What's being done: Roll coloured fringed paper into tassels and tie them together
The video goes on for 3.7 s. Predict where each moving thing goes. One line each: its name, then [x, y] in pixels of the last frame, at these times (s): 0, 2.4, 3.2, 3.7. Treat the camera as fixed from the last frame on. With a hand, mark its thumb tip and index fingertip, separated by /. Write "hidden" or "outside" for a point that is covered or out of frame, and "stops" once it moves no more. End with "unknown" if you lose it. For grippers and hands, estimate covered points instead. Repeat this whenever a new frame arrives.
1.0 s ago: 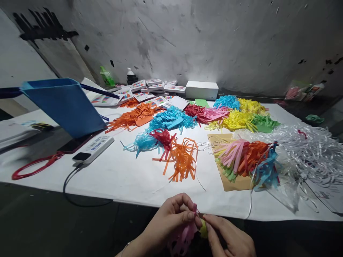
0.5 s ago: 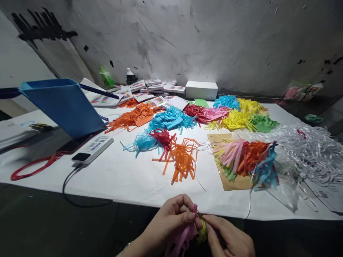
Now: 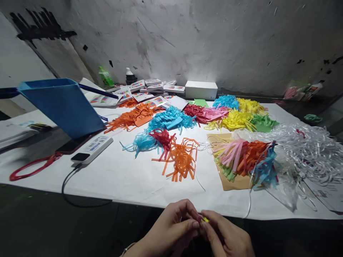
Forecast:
pink paper tassel: [185, 239] [224, 140] stops
red paper tassel: [163, 140] [158, 137] [132, 124] [76, 166]
orange paper tassel: [181, 158] [181, 158] [149, 129] [127, 154]
white ribbon string: [250, 200] [182, 158] [180, 161] [173, 161]
left hand: [202, 221]/[196, 221] [165, 142]/[171, 142] [124, 112]/[131, 115] [77, 132]/[79, 137]

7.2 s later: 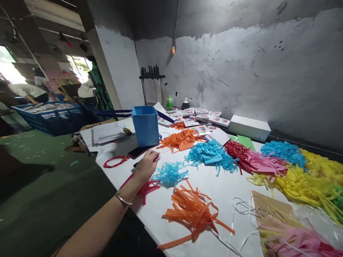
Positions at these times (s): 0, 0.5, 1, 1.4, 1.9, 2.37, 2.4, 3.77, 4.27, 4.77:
red paper tassel: [145, 187] [145, 187] [152, 167] [197, 196] [182, 248] outside outside outside outside outside
orange paper tassel: [191, 211] [191, 211] [191, 211] [184, 202] [184, 208] outside outside outside outside outside
light blue paper tassel: [169, 174] [175, 170] [157, 156] [162, 175] [172, 216] outside outside outside outside outside
white ribbon string: hidden hidden [235, 247] [237, 249] [227, 243] [244, 252] [244, 253] outside outside outside
left hand: [157, 159]/[161, 155] [186, 175]/[185, 170] [175, 169]/[179, 169] [214, 223]/[214, 229] [185, 181]/[183, 182] outside outside outside outside outside

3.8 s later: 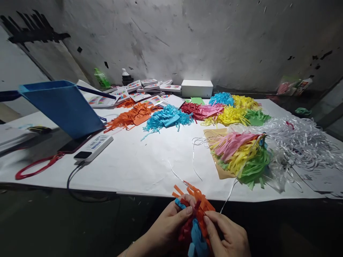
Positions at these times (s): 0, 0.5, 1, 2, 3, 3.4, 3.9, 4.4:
red paper tassel: [192, 221] [191, 221] [192, 227] [235, 146] stops
orange paper tassel: [199, 200] [199, 200] [199, 202] [150, 148] [175, 159] [185, 168] stops
light blue paper tassel: [196, 236] [196, 235] [199, 237] [146, 162] [167, 172] [172, 173] [181, 190] [183, 193]
white ribbon string: [228, 196] [228, 196] [229, 194] [191, 141] [195, 157] [200, 159] [199, 159] [203, 164]
left hand: [192, 209]/[191, 210] [193, 208]/[193, 208] [199, 216]/[198, 220] [135, 144]/[135, 147] [184, 173]/[191, 172] [185, 177]/[190, 173] [185, 172]/[184, 178] [185, 173]/[183, 181]
right hand: [207, 220]/[199, 219] [208, 222]/[201, 219] [206, 218]/[202, 206] [253, 136]/[246, 135] [182, 173]/[174, 169] [183, 177]/[178, 169] [190, 174]/[187, 170] [192, 182]/[187, 181]

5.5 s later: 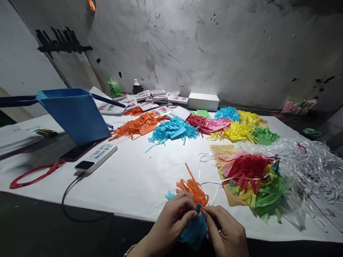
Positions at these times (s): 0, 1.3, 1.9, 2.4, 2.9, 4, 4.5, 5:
orange paper tassel: [193, 191] [193, 191] [193, 191] [193, 191] [193, 191] [186, 187] [172, 215] [172, 215]
light blue paper tassel: [194, 228] [198, 232] [201, 236] [196, 227] [195, 221] [193, 219] [205, 215] [202, 213]
white ribbon string: [215, 191] [217, 191] [218, 192] [217, 199] [211, 208] [215, 199] [218, 192] [216, 189]
left hand: [198, 211]/[194, 220] [203, 212]/[209, 217] [208, 221]/[208, 232] [201, 212]/[201, 220] [199, 211]/[202, 217] [171, 170]/[176, 168] [199, 195]/[201, 196] [199, 189]/[196, 198]
right hand: [207, 215]/[201, 215] [210, 224]/[201, 215] [210, 215]/[204, 218] unknown

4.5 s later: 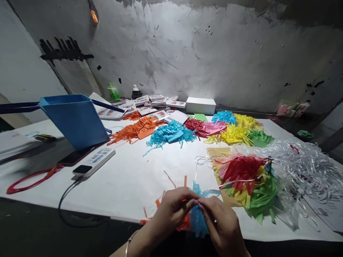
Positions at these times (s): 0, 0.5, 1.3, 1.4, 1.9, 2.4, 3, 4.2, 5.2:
orange paper tassel: [166, 216] [166, 216] [166, 216] [166, 216] [166, 216] [166, 216] [154, 199] [172, 229] [182, 224]
light blue paper tassel: [198, 214] [196, 212] [197, 213] [197, 217] [198, 223] [197, 219] [236, 178] [239, 146] [239, 146]
white ribbon string: [212, 193] [210, 189] [209, 189] [209, 189] [209, 191] [210, 190] [178, 162] [197, 188] [200, 187]
left hand: [193, 196]/[195, 197] [193, 189]/[191, 199] [199, 204]/[198, 207] [198, 204]/[198, 205] [196, 202]/[196, 204] [199, 209]/[199, 207] [145, 162]/[144, 167] [184, 195]/[182, 198] [190, 207]/[193, 206]
right hand: [205, 208]/[197, 202] [202, 204]/[196, 204] [203, 209]/[200, 217] [203, 210]/[201, 219] [205, 210]/[201, 219] [201, 209]/[196, 212] [249, 163]/[245, 161] [195, 208]/[190, 218] [196, 209]/[188, 207]

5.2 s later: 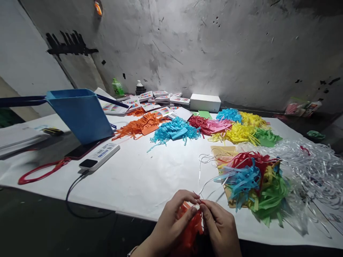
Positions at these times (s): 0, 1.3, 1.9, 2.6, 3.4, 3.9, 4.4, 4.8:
orange paper tassel: [190, 226] [258, 168] [208, 130] stops
white ribbon string: [206, 186] [178, 140] [179, 159] [190, 161] [199, 173] [199, 171] [199, 168] [200, 175]
left hand: [196, 206]/[198, 205] [104, 120]/[100, 122] [146, 129]/[144, 135] [178, 157]/[178, 162] [120, 140]/[120, 139] [162, 146]/[163, 145] [203, 192]/[208, 190] [182, 183]/[182, 191]
right hand: [201, 208]/[194, 205] [267, 149]/[261, 146] [191, 154]/[188, 163] [203, 158]/[202, 167] unknown

